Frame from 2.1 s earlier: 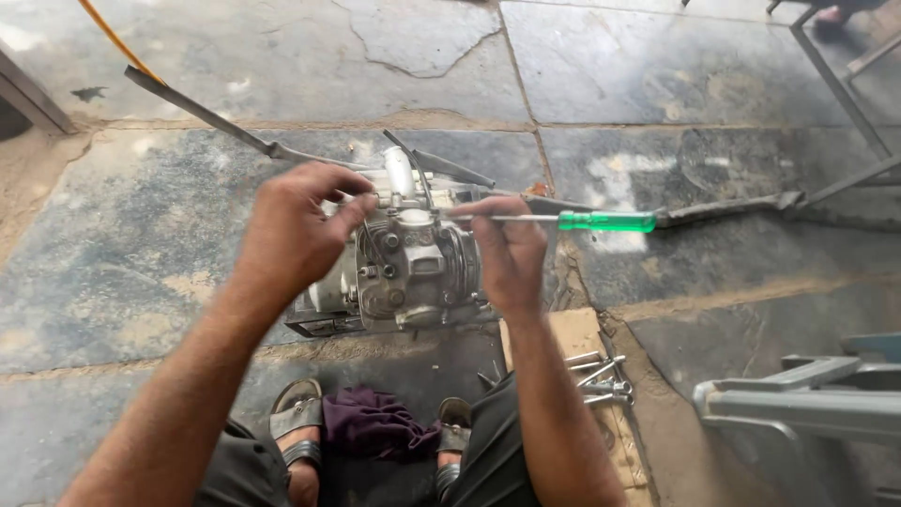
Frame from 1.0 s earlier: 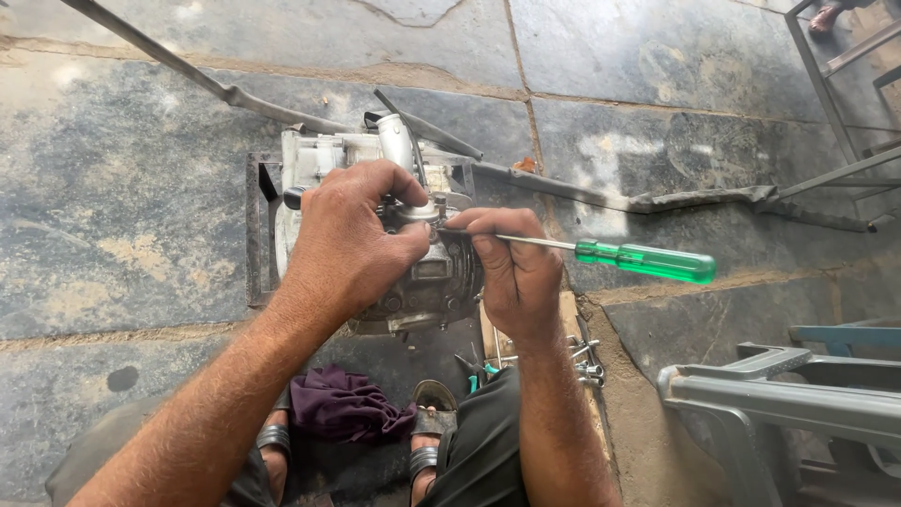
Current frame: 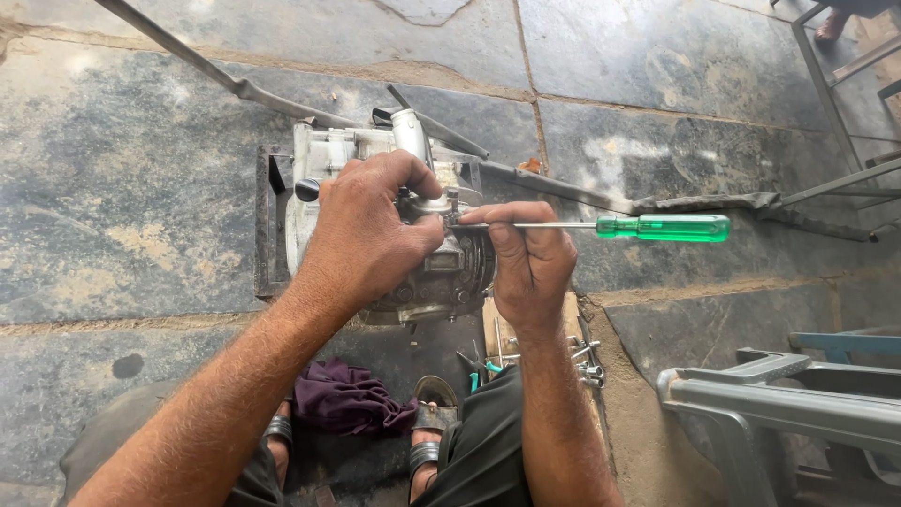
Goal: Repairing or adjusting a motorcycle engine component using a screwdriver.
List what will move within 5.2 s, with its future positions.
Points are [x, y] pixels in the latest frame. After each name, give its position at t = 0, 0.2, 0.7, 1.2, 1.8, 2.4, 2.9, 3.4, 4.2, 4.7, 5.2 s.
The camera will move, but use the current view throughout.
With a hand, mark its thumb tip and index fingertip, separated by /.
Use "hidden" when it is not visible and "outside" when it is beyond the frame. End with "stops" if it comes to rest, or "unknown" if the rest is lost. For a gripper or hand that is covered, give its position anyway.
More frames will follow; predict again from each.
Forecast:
green-handled screwdriver: [598, 227] [600, 228] [600, 227] [602, 235] [606, 210] [586, 184] [588, 203] [591, 205] [590, 203] [593, 208] [618, 217]
left hand: [430, 223]/[429, 200] [431, 222]/[429, 201] [430, 221]/[429, 201] [430, 221]/[427, 204] [426, 224]/[444, 208] [428, 225]/[440, 188] [430, 223]/[440, 190] [432, 223]/[440, 188] [432, 228]/[442, 197] [434, 225]/[443, 201] [441, 194]/[456, 187]
right hand: [494, 221]/[488, 216] [498, 220]/[491, 214] [497, 220]/[491, 214] [501, 220]/[496, 216] [506, 217]/[501, 210] [487, 210]/[483, 202] [482, 215]/[480, 209] [493, 214]/[493, 204] [487, 215]/[489, 202] [480, 216]/[481, 211] [517, 214]/[521, 204]

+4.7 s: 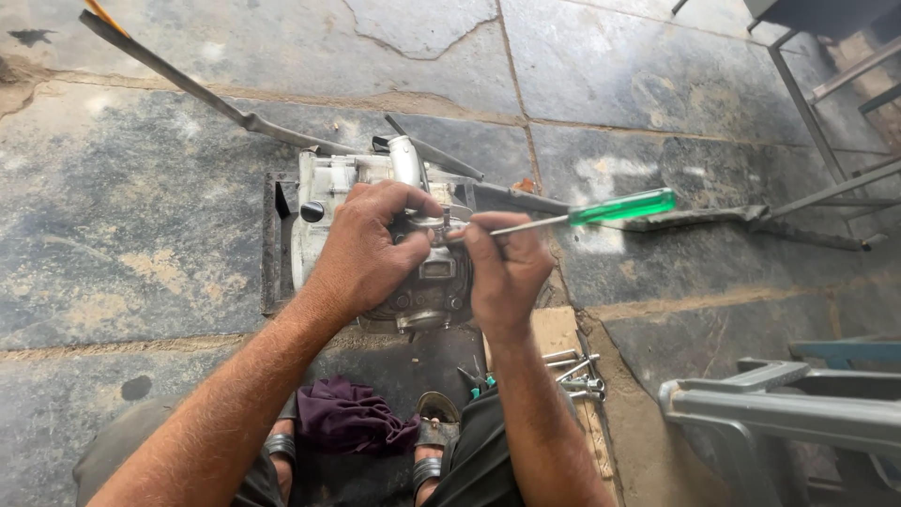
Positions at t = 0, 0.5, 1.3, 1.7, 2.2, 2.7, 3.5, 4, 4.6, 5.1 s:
green-handled screwdriver: [570, 218] [593, 225] [581, 303] [518, 333] [482, 341] [535, 320] [623, 244] [582, 230] [564, 188] [558, 176]
left hand: [425, 238]/[432, 216] [429, 210]/[444, 203] [436, 229]/[434, 224] [453, 256]/[455, 204] [447, 251]/[453, 233] [436, 228]/[447, 215] [429, 220]/[441, 220] [415, 232]/[425, 176] [412, 232]/[422, 171] [421, 231]/[425, 157]
right hand: [467, 229]/[468, 224] [501, 226]/[504, 217] [509, 252]/[508, 239] [478, 247]/[475, 229] [463, 249]/[471, 234] [487, 236]/[491, 213] [543, 235]/[514, 232] [491, 222]/[479, 224] [479, 213]/[470, 217] [474, 207]/[468, 214]

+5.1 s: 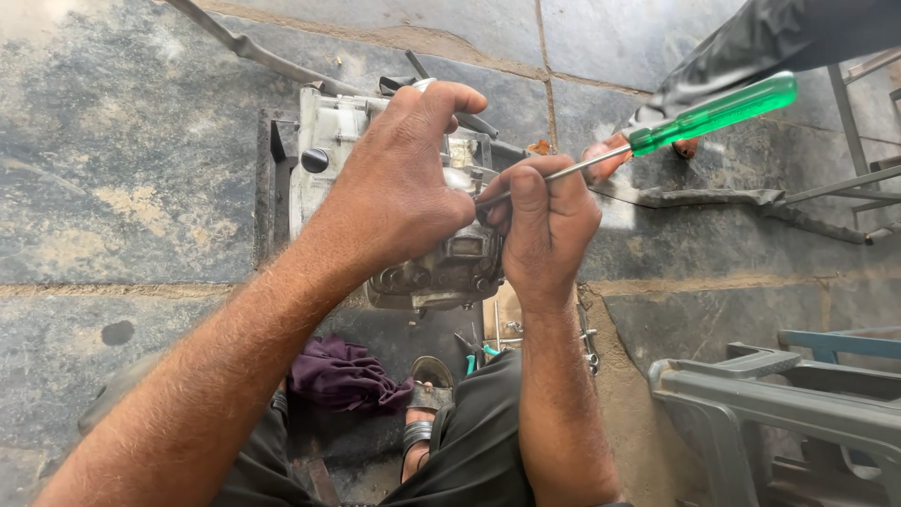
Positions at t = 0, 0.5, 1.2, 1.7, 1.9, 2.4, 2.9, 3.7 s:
green-handled screwdriver: [631, 145] [622, 136] [631, 138] [627, 132] [628, 131] [627, 132] [631, 135] [606, 140]
left hand: [455, 193]/[469, 105] [475, 191]/[471, 101] [494, 193]/[478, 106] [505, 193]/[481, 106] [500, 191]/[478, 104] [497, 191]/[478, 107] [489, 196]/[475, 114] [480, 195]/[480, 115]
right hand: [527, 172]/[511, 179] [512, 170]/[502, 178] [519, 170]/[508, 178] [514, 168]/[504, 179] [513, 166]/[504, 177] [516, 164]/[504, 177] [527, 166]/[512, 178] [505, 173]/[494, 186]

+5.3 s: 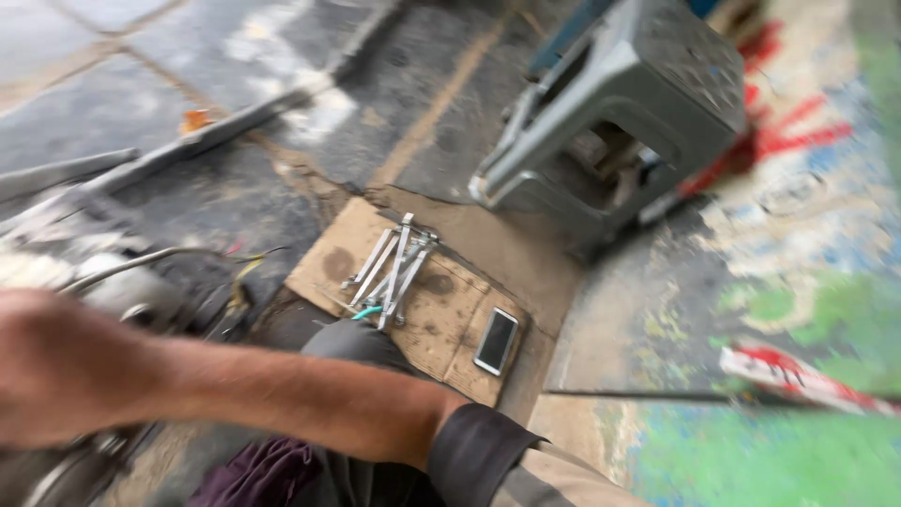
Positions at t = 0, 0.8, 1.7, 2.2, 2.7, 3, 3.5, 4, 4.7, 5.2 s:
left hand: [101, 333]/[79, 320] outside outside outside outside outside outside outside outside outside
right hand: [84, 249]/[83, 258] outside outside outside outside outside outside outside outside outside

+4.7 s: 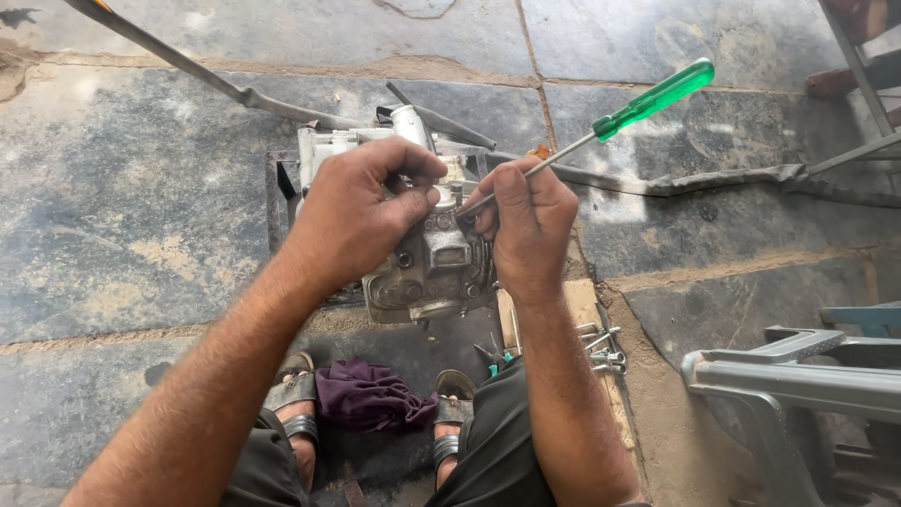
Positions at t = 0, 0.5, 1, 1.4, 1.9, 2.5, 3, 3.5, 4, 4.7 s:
green-handled screwdriver: [594, 134] [582, 136] [575, 135] [557, 145] [576, 137] [553, 141] [554, 144] [541, 153] [596, 147] [597, 149]
left hand: [430, 190]/[432, 175] [439, 227]/[439, 211] [428, 219]/[433, 182] [439, 217]/[431, 178] [427, 219]/[432, 183] [434, 215]/[431, 187] [437, 213]/[433, 190] [438, 212]/[441, 195] [431, 211]/[437, 202] [441, 227]/[450, 226]
right hand: [505, 171]/[486, 189] [488, 174]/[475, 191] [489, 180]/[475, 198] [466, 188]/[462, 207] [484, 177]/[473, 193] [466, 184]/[462, 203] [466, 179]/[461, 197] [460, 185]/[462, 199] [522, 160]/[493, 183] [530, 169]/[498, 185]

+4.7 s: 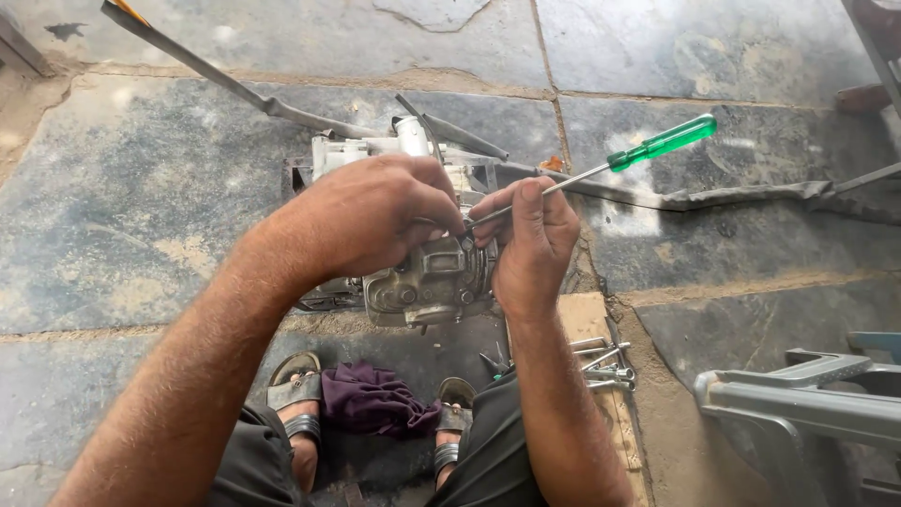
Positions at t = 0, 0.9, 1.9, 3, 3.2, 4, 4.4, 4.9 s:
green-handled screwdriver: [602, 168] [570, 165] [537, 156] [544, 154] [532, 160] [543, 169] [587, 173] [585, 185]
left hand: [447, 240]/[457, 239] [426, 227]/[435, 174] [434, 233]/[432, 163] [428, 230]/[435, 165] [426, 228]/[435, 164] [424, 223]/[436, 162] [421, 215]/[430, 172] [427, 216]/[430, 184]
right hand: [536, 186]/[505, 200] [485, 195]/[470, 208] [456, 199]/[455, 216] [455, 198]/[453, 215] [451, 199]/[451, 216] [468, 191]/[461, 211] [510, 196]/[486, 209] [498, 201]/[480, 212]

